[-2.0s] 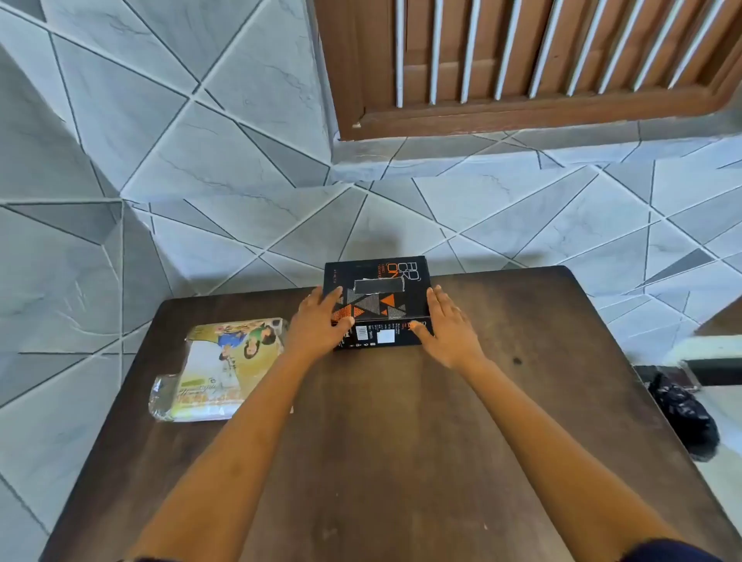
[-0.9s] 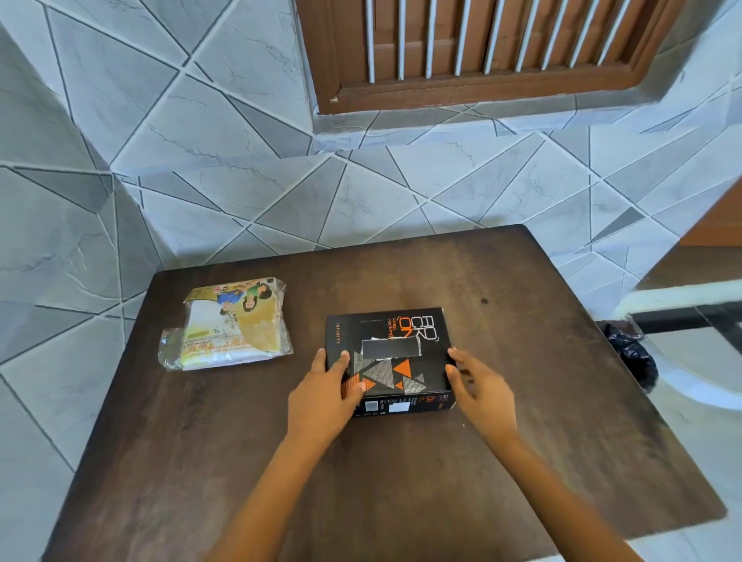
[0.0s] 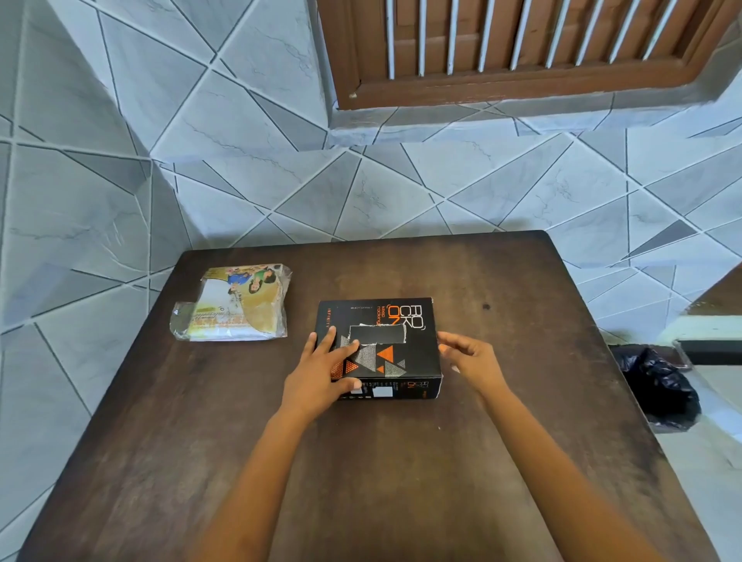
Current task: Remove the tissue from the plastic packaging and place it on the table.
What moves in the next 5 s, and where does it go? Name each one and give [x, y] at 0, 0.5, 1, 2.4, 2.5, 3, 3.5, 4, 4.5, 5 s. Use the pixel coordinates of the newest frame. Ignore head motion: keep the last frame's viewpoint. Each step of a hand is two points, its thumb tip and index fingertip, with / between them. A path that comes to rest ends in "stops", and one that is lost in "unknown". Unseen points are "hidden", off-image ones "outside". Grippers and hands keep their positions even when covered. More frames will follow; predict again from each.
clear and yellow plastic packaging: [235, 304] [235, 304] [235, 304] [235, 304] [235, 304] [235, 304] [243, 303] [254, 318] [244, 398] [322, 483]
stack of white tissues with orange border: [236, 306] [236, 306] [236, 306] [236, 306] [236, 306] [236, 306] [241, 305] [251, 321] [242, 401] [321, 488]
left hand: [358, 377]/[355, 335] [359, 379]/[355, 336] [359, 378]/[355, 335] [361, 374]/[357, 331] [363, 371]/[358, 329] [311, 373]/[304, 340] [192, 313]/[187, 295] [205, 320]/[207, 306] [191, 415]/[191, 398] [305, 541]/[289, 551]
right hand: [442, 348]/[437, 334] [439, 342]/[434, 330] [435, 337]/[430, 322] [441, 337]/[468, 311] [412, 352]/[421, 311] [395, 339]/[400, 308] [252, 319]/[271, 289] [254, 333]/[272, 308] [256, 431]/[269, 390] [356, 503]/[372, 444]

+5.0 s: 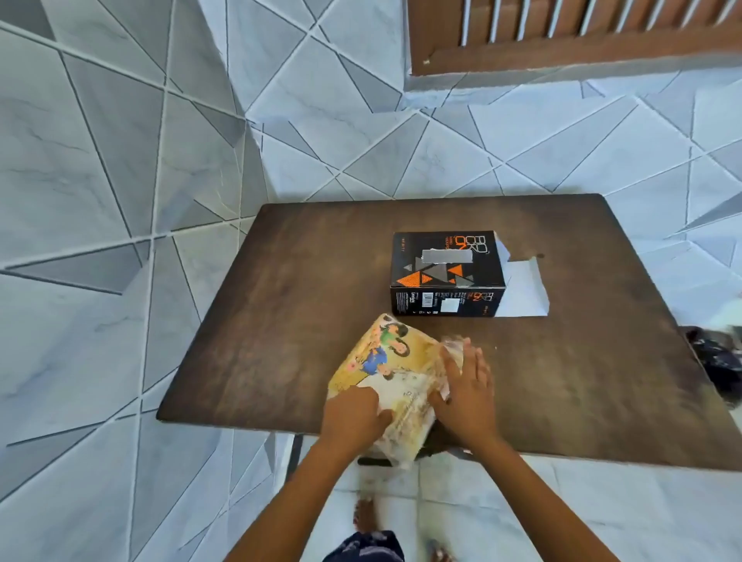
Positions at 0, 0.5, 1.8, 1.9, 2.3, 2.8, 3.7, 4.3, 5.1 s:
clear and yellow plastic packaging: [392, 385] [418, 377] [417, 375] [418, 375] [417, 375] [424, 378] [439, 377] [448, 376] [436, 375]
stack of white tissues with orange border: [392, 387] [419, 379] [418, 378] [419, 378] [418, 377] [423, 379] [428, 375] stops
left hand: [389, 407]/[374, 416] [408, 391]/[403, 353] [418, 379]/[422, 349] [415, 380]/[414, 344] [411, 383]/[407, 344] [411, 385]/[407, 345] [414, 383]/[410, 341] [412, 373]/[407, 340] [397, 375]/[394, 344]
right hand: [430, 386]/[442, 345] [431, 403]/[446, 359] [442, 373]/[448, 378] [441, 381]/[441, 372] [437, 383]/[442, 379] [487, 351]/[477, 351] [505, 356]/[500, 372] [532, 348]/[516, 356] [455, 357]/[462, 364]

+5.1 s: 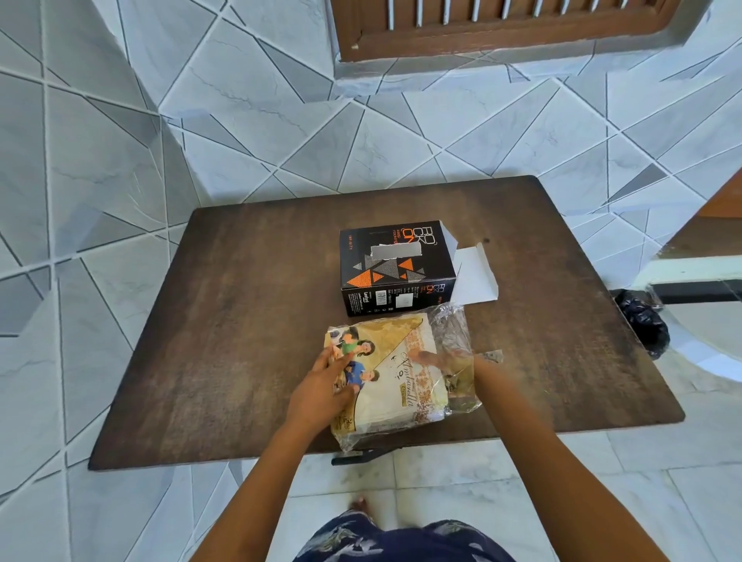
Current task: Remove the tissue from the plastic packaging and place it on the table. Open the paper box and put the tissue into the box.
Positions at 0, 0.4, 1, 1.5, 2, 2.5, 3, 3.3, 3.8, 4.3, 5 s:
clear and yellow plastic packaging: [397, 375] [394, 374] [391, 378] [362, 374] [285, 376] [204, 366] [213, 391] [185, 351] [173, 343] stops
stack of white tissues with orange border: [387, 374] [388, 374] [386, 378] [405, 367] [414, 341] [352, 315] [242, 309] [267, 335] [260, 336] [244, 337] [232, 338]
left hand: [357, 381]/[351, 349] [356, 383]/[351, 349] [324, 378]/[327, 379] [312, 368]/[306, 373] [237, 403]/[218, 417] [190, 422]/[186, 432] [212, 382]/[208, 383] [191, 383]/[186, 385] [178, 354]/[171, 348] [262, 311]/[265, 304] [352, 272]/[362, 250]
right hand: [413, 355]/[421, 361] [408, 356]/[410, 360] [402, 369]/[410, 362] [425, 365]/[426, 355] [441, 345]/[437, 336] [374, 321]/[370, 311] [238, 310]/[242, 304] [257, 333]/[267, 329] [254, 333]/[266, 329] [351, 300]/[349, 297] [444, 270]/[450, 274]

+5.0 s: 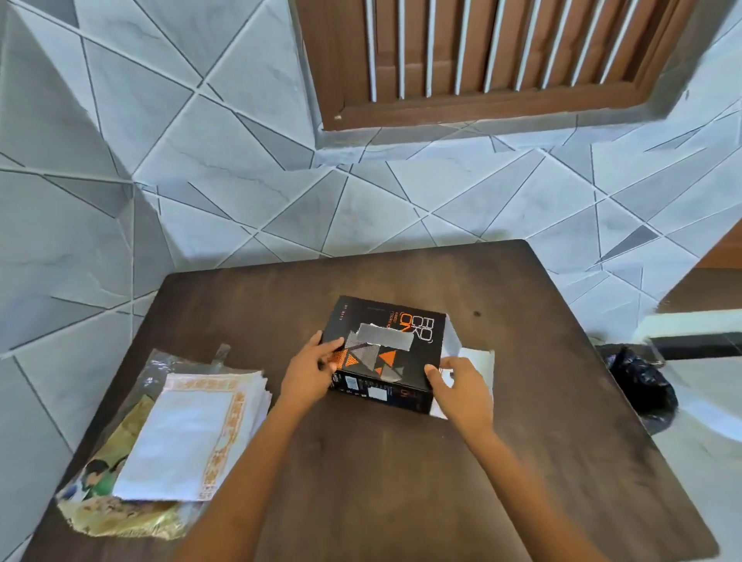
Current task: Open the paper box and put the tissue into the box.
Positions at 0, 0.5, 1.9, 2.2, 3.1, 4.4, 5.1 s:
black cardboard box with orange triangles: [385, 351] [389, 358] [371, 340] [371, 335] [367, 347] stops
stack of white tissues with orange border: [195, 435] [195, 435] [195, 435] [195, 435] [195, 435] [212, 434] [216, 424]
left hand: [328, 363]/[340, 336] [383, 402]/[348, 360] [298, 317]/[304, 301] [321, 321]/[317, 291] [339, 350]/[321, 301] [138, 429]/[125, 427] [155, 437]/[157, 439]
right hand: [431, 363]/[438, 365] [427, 384]/[449, 339] [423, 306]/[429, 280] [411, 310]/[422, 282] [389, 358]/[412, 292] [217, 429]/[238, 401] [182, 425]/[211, 414]

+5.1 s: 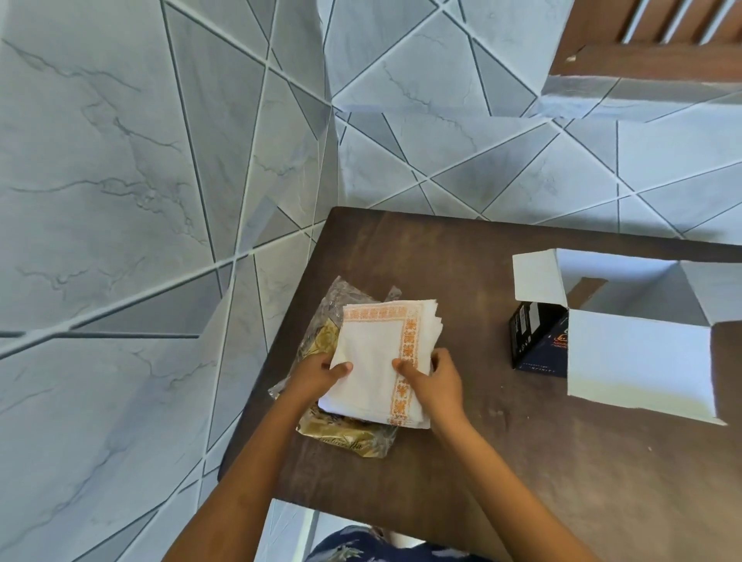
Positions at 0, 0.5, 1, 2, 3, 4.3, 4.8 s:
stack of white tissues with orange border: [380, 362] [394, 306] [489, 274] [705, 228] [668, 236] [662, 254] [653, 254]
left hand: [350, 360]/[342, 362] [339, 308]/[364, 316] [374, 250]/[439, 262] [668, 216]/[643, 182] [613, 278]/[594, 245] [621, 221]/[625, 204] [620, 232]/[626, 204]
right hand: [395, 359]/[416, 355] [419, 296]/[428, 284] [523, 251]/[516, 244] [734, 258]/[720, 223] [690, 267]/[689, 238] [683, 293]/[682, 254] [658, 311]/[655, 254]

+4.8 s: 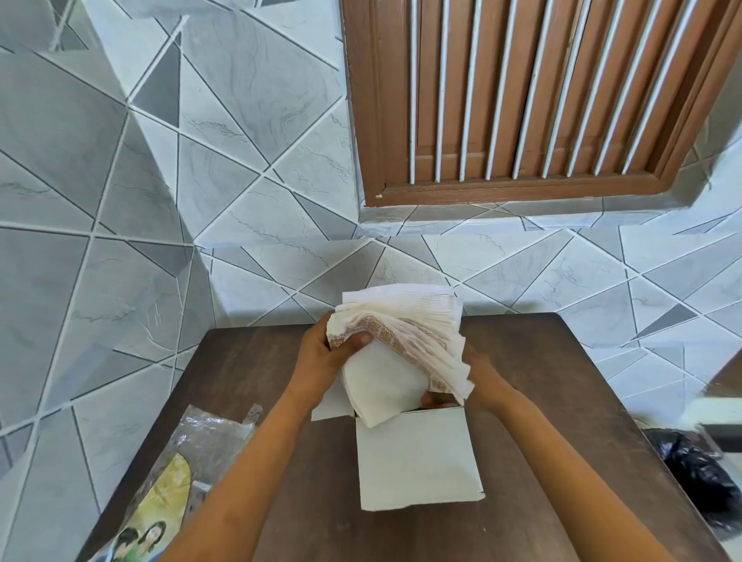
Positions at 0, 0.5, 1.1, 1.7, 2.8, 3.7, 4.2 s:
stack of white tissues with orange border: [399, 351] [406, 351] [407, 347] [409, 354] [414, 368] [411, 376] [418, 373]
left hand: [370, 338]/[364, 317] [375, 340]/[369, 316] [376, 403]/[369, 356] [372, 391]/[370, 352] [375, 417]/[376, 372] [365, 427]/[381, 394] [378, 422]/[388, 382]
right hand: [415, 398]/[425, 345] [430, 354]/[425, 335] [443, 344]/[441, 351] [446, 358]/[440, 353] [433, 391]/[426, 354] [435, 392]/[416, 363] [447, 383]/[438, 378]

